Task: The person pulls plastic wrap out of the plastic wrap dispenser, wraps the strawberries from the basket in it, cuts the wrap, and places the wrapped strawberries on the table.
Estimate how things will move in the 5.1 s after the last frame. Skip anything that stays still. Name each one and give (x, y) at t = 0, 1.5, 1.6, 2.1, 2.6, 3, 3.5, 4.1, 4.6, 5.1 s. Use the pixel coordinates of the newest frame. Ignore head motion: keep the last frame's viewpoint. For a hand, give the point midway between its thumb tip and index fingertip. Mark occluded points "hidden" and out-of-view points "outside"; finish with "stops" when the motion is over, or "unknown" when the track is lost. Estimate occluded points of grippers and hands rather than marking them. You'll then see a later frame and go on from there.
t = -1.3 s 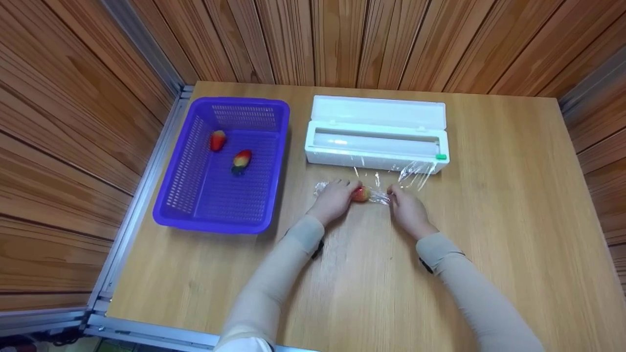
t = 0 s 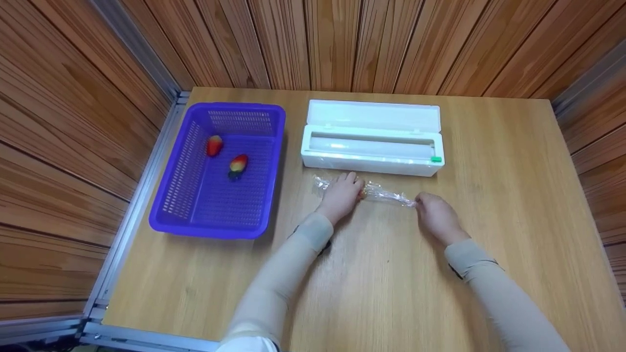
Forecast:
sheet of clear plastic wrap: (378, 194) (386, 186) (389, 185) (383, 182) stops
green cutter slider of the dispenser: (436, 159) (436, 159) (436, 159) (436, 159) (437, 159) (434, 159) (434, 160) (413, 158) (371, 154) (337, 150)
left hand: (366, 193) (371, 184) (379, 181) (433, 162) (440, 159) (438, 159) (444, 154) (419, 159) (380, 157) (348, 153)
right hand: (422, 202) (432, 157) stops

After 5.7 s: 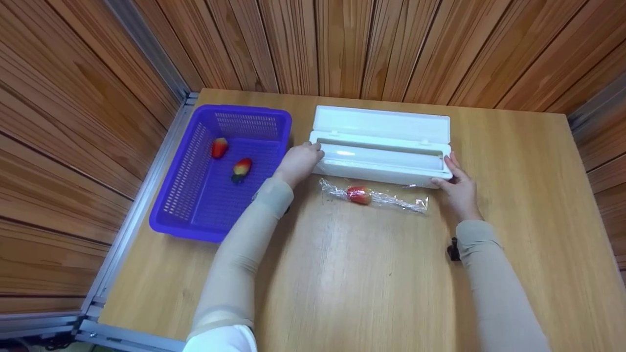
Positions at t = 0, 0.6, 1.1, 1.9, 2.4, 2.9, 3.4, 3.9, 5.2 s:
red strawberry: (359, 196) (359, 196) hidden hidden (368, 206) (368, 227) (365, 224) (363, 217) (351, 227)
sheet of clear plastic wrap: (377, 197) (377, 197) (378, 195) (373, 210) (373, 217) (374, 232) (367, 232) (363, 226) (346, 241)
left hand: (323, 157) (363, 188) (371, 192) (376, 199) (378, 200) (379, 218) (372, 220) (362, 205) (348, 212)
right hand: (443, 167) (443, 167) (444, 166) (433, 211) (392, 221) (377, 227) (373, 226) (371, 213) (360, 228)

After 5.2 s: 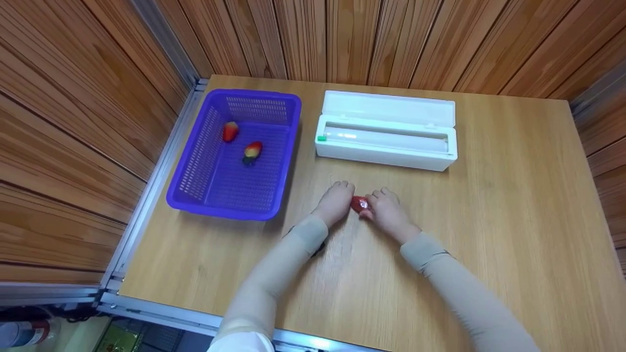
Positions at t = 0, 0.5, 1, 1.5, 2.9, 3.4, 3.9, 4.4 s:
red strawberry: (360, 204) (368, 193) (369, 196) (369, 200) (376, 203) (372, 208) (377, 200) (388, 198)
sheet of clear plastic wrap: (362, 204) (368, 193) (369, 196) (370, 199) (380, 198) (376, 207) (378, 200) (388, 198)
left hand: (355, 193) (360, 189) (367, 192) (376, 198) (378, 202) (374, 206) (374, 196) (384, 191)
right hand: (368, 207) (374, 195) (377, 198) (383, 201) (391, 201) (380, 206) (387, 202) (406, 202)

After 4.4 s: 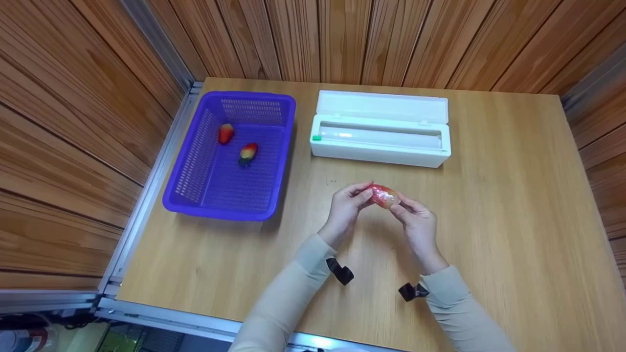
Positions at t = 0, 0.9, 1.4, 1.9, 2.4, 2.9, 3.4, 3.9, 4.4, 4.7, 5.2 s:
red strawberry: (383, 196) (470, 207) (469, 183) (471, 175) (473, 170) (471, 168) (471, 168) (471, 167) (463, 167) (467, 166) (473, 164)
sheet of clear plastic wrap: (383, 196) (470, 207) (469, 182) (471, 174) (473, 169) stops
left hand: (380, 189) (470, 208) (471, 189) (473, 177) (480, 175) (473, 171) (462, 173) (429, 177) (385, 170) (358, 154) (342, 139)
right hand: (401, 198) (490, 199) (480, 180) (483, 172) (487, 169) (484, 167) (486, 173) (480, 172) (461, 160) (455, 149) (436, 146)

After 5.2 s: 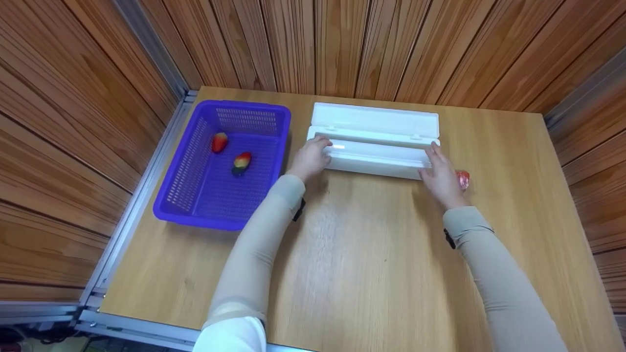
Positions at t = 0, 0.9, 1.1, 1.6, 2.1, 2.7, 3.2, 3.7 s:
sheet of clear plastic wrap: hidden hidden (375, 155) (376, 150) (376, 149) (379, 141) (382, 135) (384, 126)
left hand: (336, 151) (333, 153) (333, 153) (332, 145) (332, 141) (329, 126) (329, 114) (331, 104)
right hand: (428, 159) (423, 164) (424, 163) (425, 153) (431, 156) (441, 135) (451, 122) (462, 109)

